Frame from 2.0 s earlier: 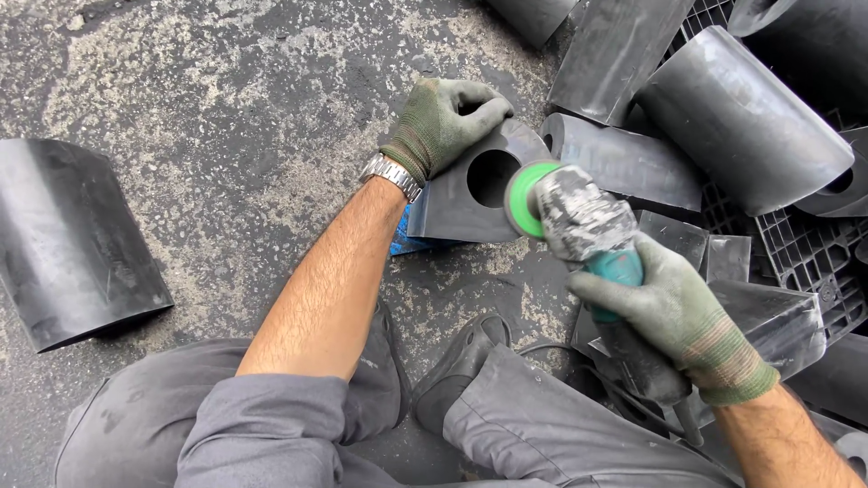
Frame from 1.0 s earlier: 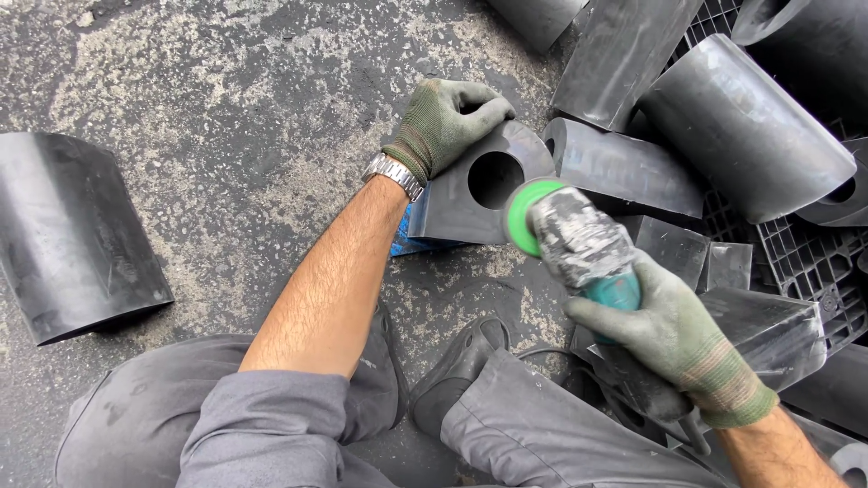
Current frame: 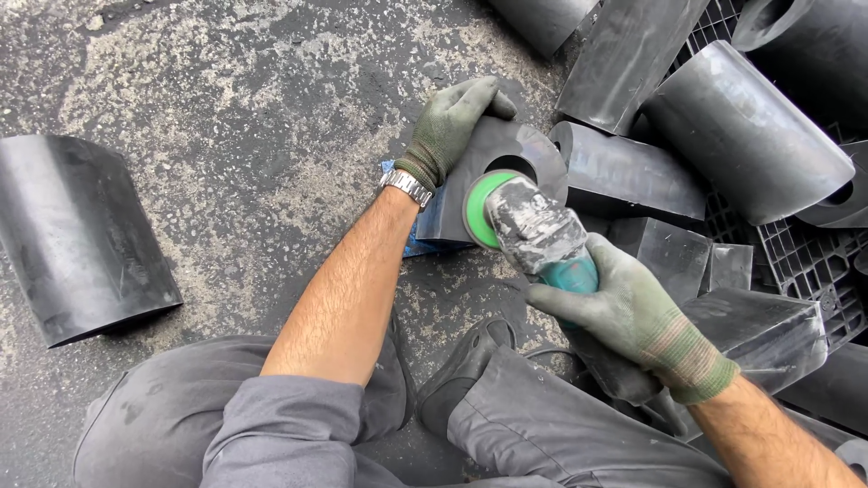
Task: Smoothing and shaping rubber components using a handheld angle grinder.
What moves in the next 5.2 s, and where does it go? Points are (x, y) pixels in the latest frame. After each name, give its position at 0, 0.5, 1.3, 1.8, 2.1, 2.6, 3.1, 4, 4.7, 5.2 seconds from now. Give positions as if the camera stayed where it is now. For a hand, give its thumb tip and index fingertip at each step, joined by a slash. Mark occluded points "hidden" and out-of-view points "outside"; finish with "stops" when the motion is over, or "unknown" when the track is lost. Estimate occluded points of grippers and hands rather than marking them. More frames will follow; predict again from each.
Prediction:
teal angle grinder with green disc: (563, 268) (649, 266) (635, 278) (621, 283) (634, 262) (636, 255) (657, 278) (623, 274) (563, 317) (572, 304)
black D-shaped rubber block with bore: (488, 169) (503, 180) (495, 179) (490, 180) (491, 180) (488, 181) (493, 182) (474, 200) (471, 194) (469, 192)
left hand: (493, 81)/(510, 108) (514, 150)/(445, 84) (504, 158)/(499, 65) (504, 159)/(497, 62) (503, 160)/(495, 65) (496, 156)/(494, 65) (482, 172)/(456, 100) (488, 141)/(492, 125) stops
right hand: (536, 298)/(555, 263) (617, 281)/(627, 250) (595, 296)/(608, 265) (587, 307)/(600, 268) (592, 278)/(609, 251) (600, 264)/(612, 248) (629, 282)/(635, 260) (591, 296)/(603, 268) (538, 343)/(545, 289) (549, 326)/(557, 284)

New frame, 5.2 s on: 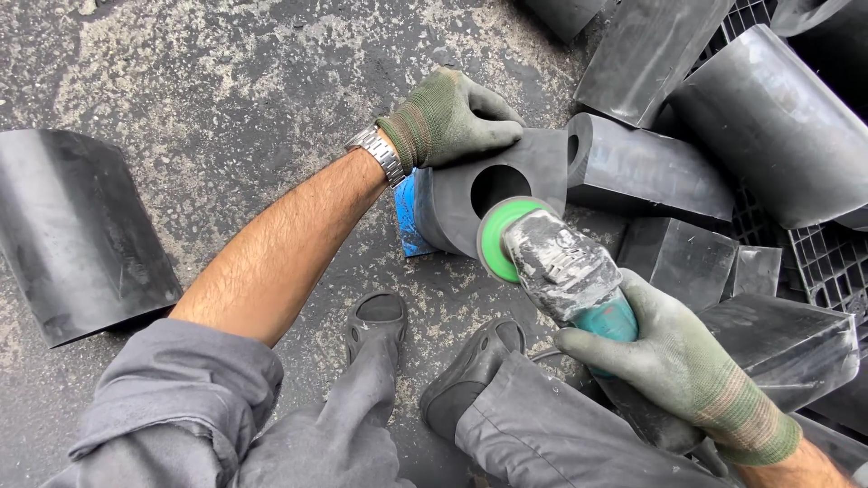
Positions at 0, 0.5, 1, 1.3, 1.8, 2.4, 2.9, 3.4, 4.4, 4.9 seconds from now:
teal angle grinder with green disc: (597, 314) (594, 309) (633, 293) (615, 310) (669, 287) (619, 306) (623, 297) (631, 295) (652, 264) (697, 300)
left hand: (514, 135)/(515, 123) (513, 132)/(509, 124) (513, 134)/(508, 126) (513, 133)/(506, 126) (471, 198)/(410, 111) (469, 184)/(461, 75) (468, 153)/(454, 79) (454, 135)/(461, 87) (449, 138)/(456, 92) (497, 229)/(484, 183)
right hand: (572, 339)/(580, 291) (581, 325)/(589, 286) (599, 313)/(610, 280) (589, 326)/(592, 283) (638, 290)/(642, 276) (603, 318)/(613, 286) (593, 318)/(607, 283) (599, 313)/(608, 281) (626, 270)/(636, 260) (685, 307)/(686, 277)

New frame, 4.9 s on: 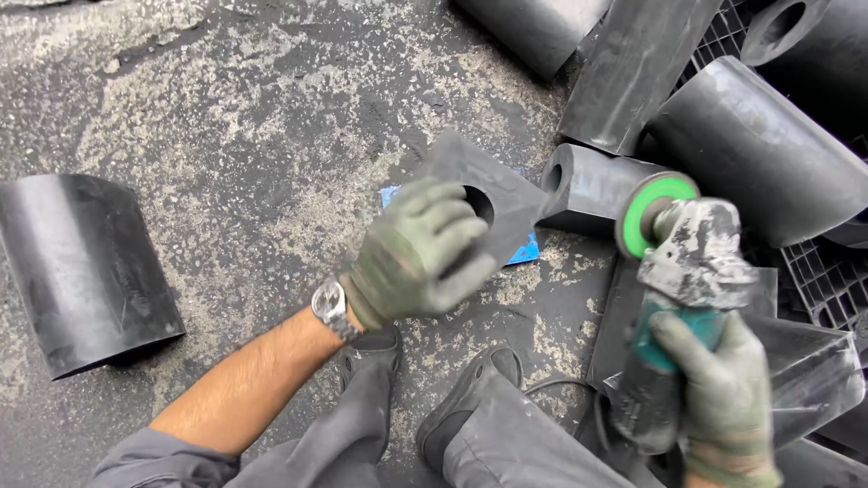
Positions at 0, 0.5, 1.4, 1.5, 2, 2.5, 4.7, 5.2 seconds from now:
teal angle grinder with green disc: (678, 314) (578, 354) (534, 340) (536, 340) (536, 341) (530, 345) hidden (522, 365)
black D-shaped rubber block with bore: (481, 203) (454, 186) (367, 170) (354, 177) (306, 212) (304, 211) (146, 205) (176, 223)
left hand: (482, 247)/(470, 205) (478, 229)/(450, 192) (310, 160)/(283, 157) (285, 168)/(267, 174) (223, 215)/(237, 209) (224, 203)/(228, 194) (201, 282)/(231, 263) (251, 271)/(239, 243)
right hand: (664, 320)/(669, 293) (578, 355)/(565, 346) (529, 346)/(521, 346) (527, 345)/(520, 345) (530, 343)/(523, 337) (523, 347)/(518, 346) unknown

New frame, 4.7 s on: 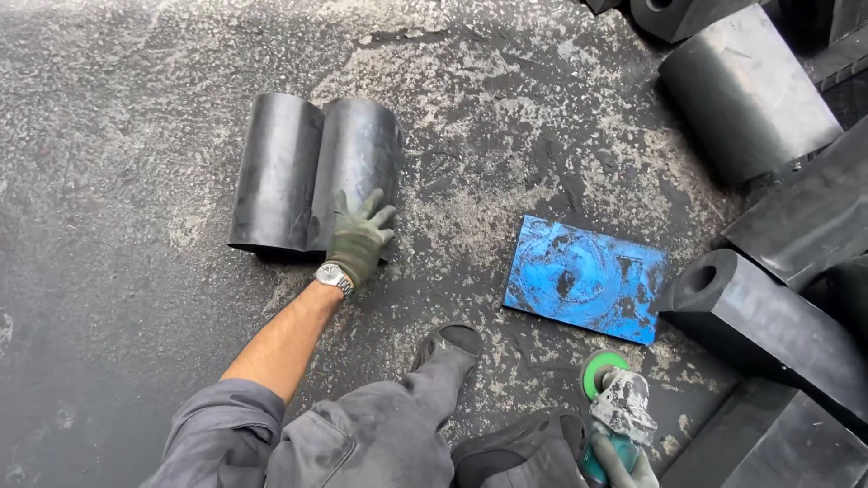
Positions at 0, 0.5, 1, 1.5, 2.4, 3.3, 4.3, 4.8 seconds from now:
teal angle grinder with green disc: hidden (617, 457) outside (633, 449) outside (595, 486) hidden hidden
black D-shaped rubber block with bore: (357, 174) (349, 195) stops
black D-shaped rubber block with diagonal scratch: outside outside outside outside outside (588, 227) (634, 309) (634, 309)
black rubber block with scuffed flat faces: (773, 441) (773, 441) (773, 441) (773, 441) (773, 441) (773, 441) (773, 441) (706, 433)
left hand: (368, 245)/(393, 239) (414, 251)/(413, 226) outside outside outside (627, 136)/(560, 150) (636, 444)/(655, 426) outside/(756, 448)

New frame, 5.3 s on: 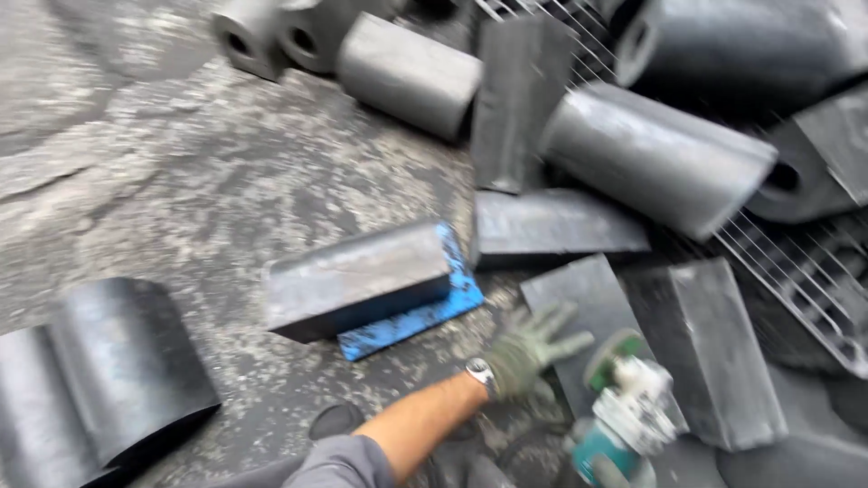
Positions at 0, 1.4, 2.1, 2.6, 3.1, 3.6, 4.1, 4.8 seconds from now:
teal angle grinder with green disc: (617, 431) (449, 393) (367, 423) (357, 424) (373, 411) (404, 397) (432, 375) (466, 348)
black D-shaped rubber block with diagonal scratch: (358, 281) (351, 269) (340, 277) (336, 277) (336, 276) (343, 277) (346, 273) (352, 273)
black rubber block with scuffed flat faces: (590, 332) (610, 324) stops
left hand: (553, 393)/(595, 334) (293, 256)/(291, 251) (306, 293)/(294, 277) stops
right hand: (596, 468)/(596, 421) (438, 434)/(451, 374) (364, 461)/(366, 390) (349, 462)/(357, 390) (366, 447)/(373, 381) (391, 432)/(402, 378) (419, 406)/(432, 360) (452, 375)/(466, 350)

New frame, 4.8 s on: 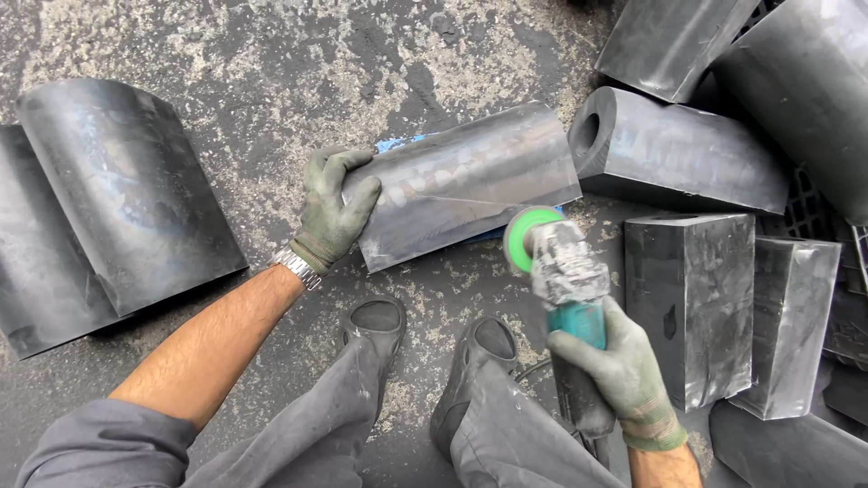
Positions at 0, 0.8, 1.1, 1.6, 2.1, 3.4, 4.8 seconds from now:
teal angle grinder with green disc: (574, 312) (599, 303) (631, 291) (601, 298) (583, 323) (646, 307) (662, 357)
black D-shaped rubber block with diagonal scratch: (464, 186) (463, 186) (462, 187) (462, 187) (463, 182) (455, 180) (527, 168)
left hand: (373, 187)/(364, 159) (371, 186)/(363, 161) (371, 185)/(363, 160) (371, 185)/(363, 160) (376, 183)/(364, 157) (373, 201)/(337, 186) (511, 260)/(526, 201)
right hand: (556, 340)/(565, 309) (583, 327)/(588, 297) (620, 307)/(618, 279) (588, 321)/(592, 293) (565, 351)/(572, 311) (637, 319)/(635, 292) (661, 375)/(651, 336)

